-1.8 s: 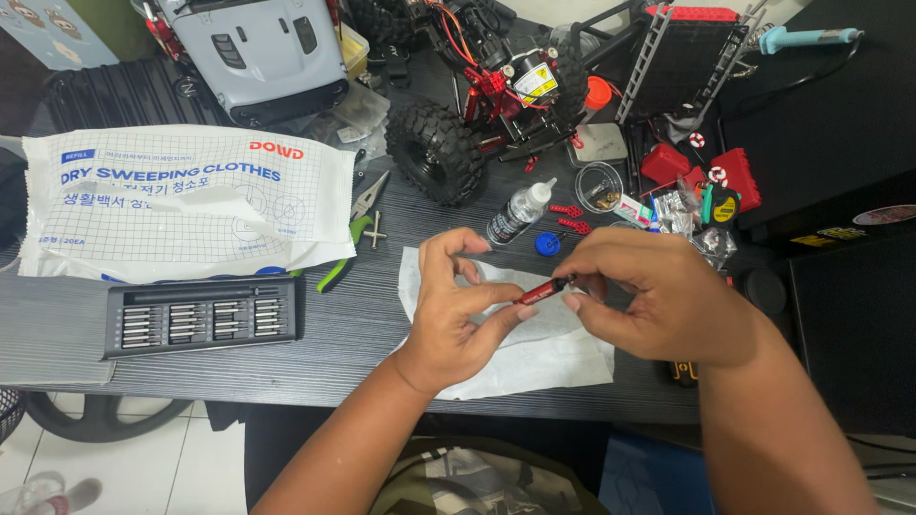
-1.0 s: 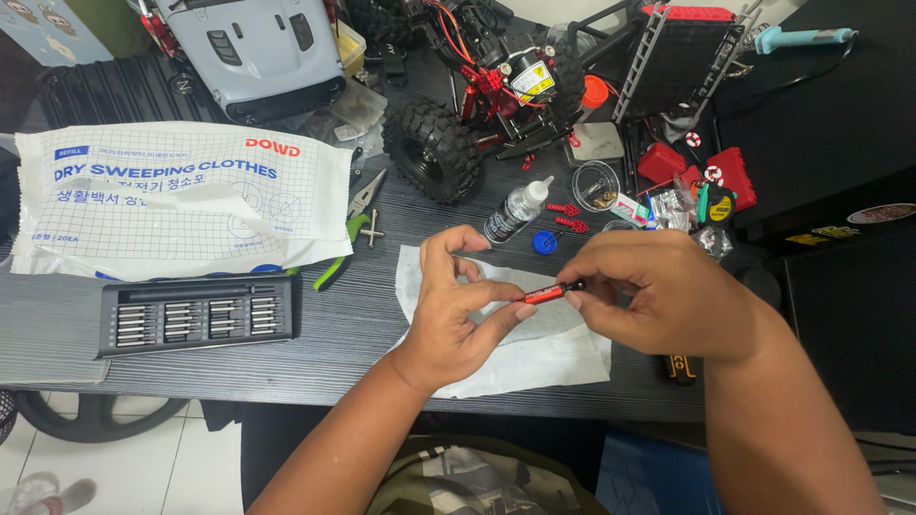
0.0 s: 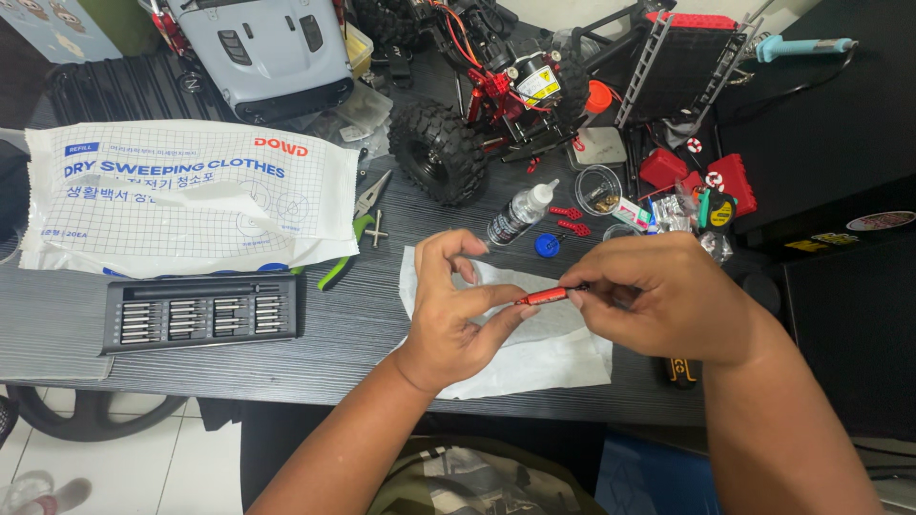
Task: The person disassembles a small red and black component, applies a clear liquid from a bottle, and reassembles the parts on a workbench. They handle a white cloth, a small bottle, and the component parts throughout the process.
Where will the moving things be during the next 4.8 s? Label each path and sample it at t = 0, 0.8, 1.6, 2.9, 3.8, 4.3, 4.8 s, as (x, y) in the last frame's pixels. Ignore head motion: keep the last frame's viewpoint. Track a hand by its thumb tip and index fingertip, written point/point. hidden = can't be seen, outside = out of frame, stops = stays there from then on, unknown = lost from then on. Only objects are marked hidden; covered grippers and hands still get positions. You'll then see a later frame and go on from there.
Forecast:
left hand: (534, 314)/(524, 294) (528, 311)/(516, 295) (527, 311)/(519, 295) (531, 316)/(524, 307) (519, 301)/(522, 312) stops

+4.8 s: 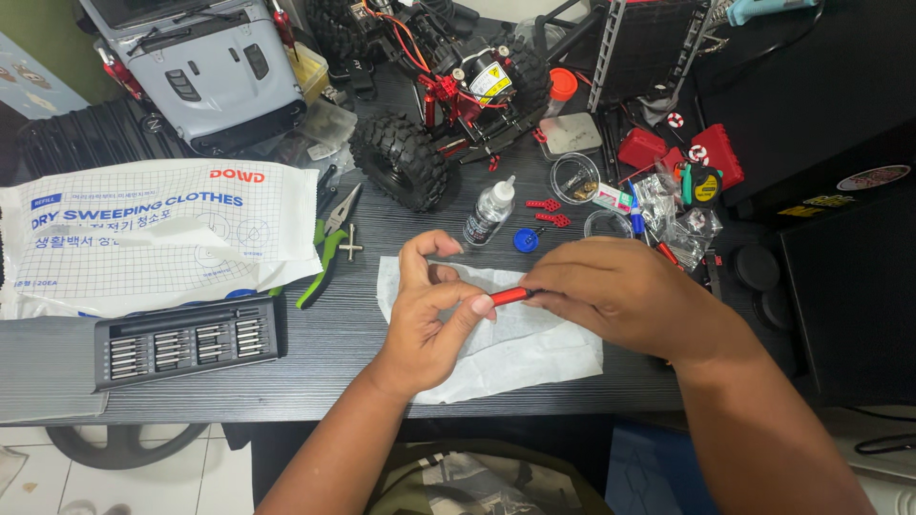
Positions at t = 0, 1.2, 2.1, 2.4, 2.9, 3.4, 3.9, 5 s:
small red and black shock absorber: (510, 296) (518, 302) stops
left hand: (488, 305)/(489, 312) (498, 315)/(495, 316) (503, 319)/(498, 309) (509, 316)/(504, 306) (506, 320)/(499, 307) stops
right hand: (532, 310)/(530, 284) (540, 319)/(539, 291) (539, 317)/(539, 298) (543, 316)/(540, 298) (546, 315)/(544, 298) (542, 327)/(543, 307) (538, 320)/(539, 305) (554, 318)/(553, 298)

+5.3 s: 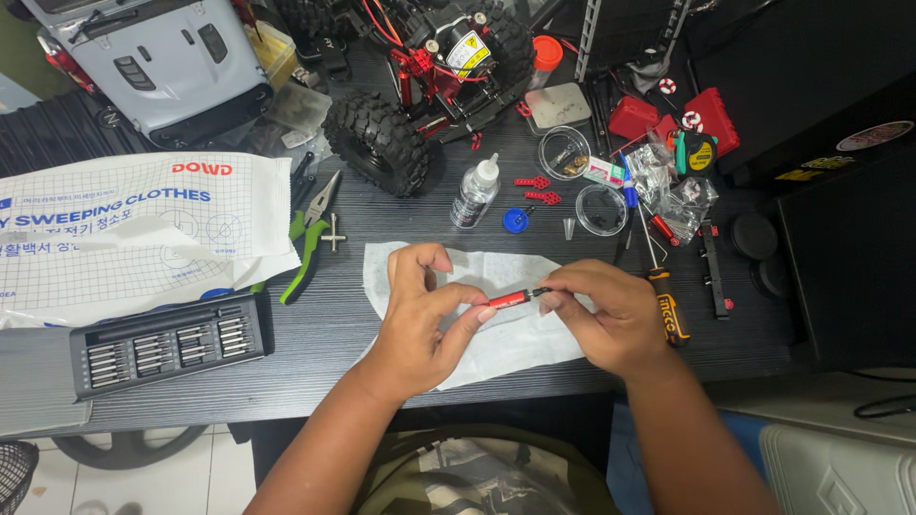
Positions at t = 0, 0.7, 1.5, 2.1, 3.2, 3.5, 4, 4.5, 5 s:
right hand: (550, 299)/(544, 284) (539, 303)/(534, 287) (526, 299)/(520, 286) (539, 301)/(540, 294) (536, 289)/(537, 284) (547, 286)/(545, 283) (533, 296)/(529, 282) (543, 283)/(534, 264) (532, 291)/(530, 283)

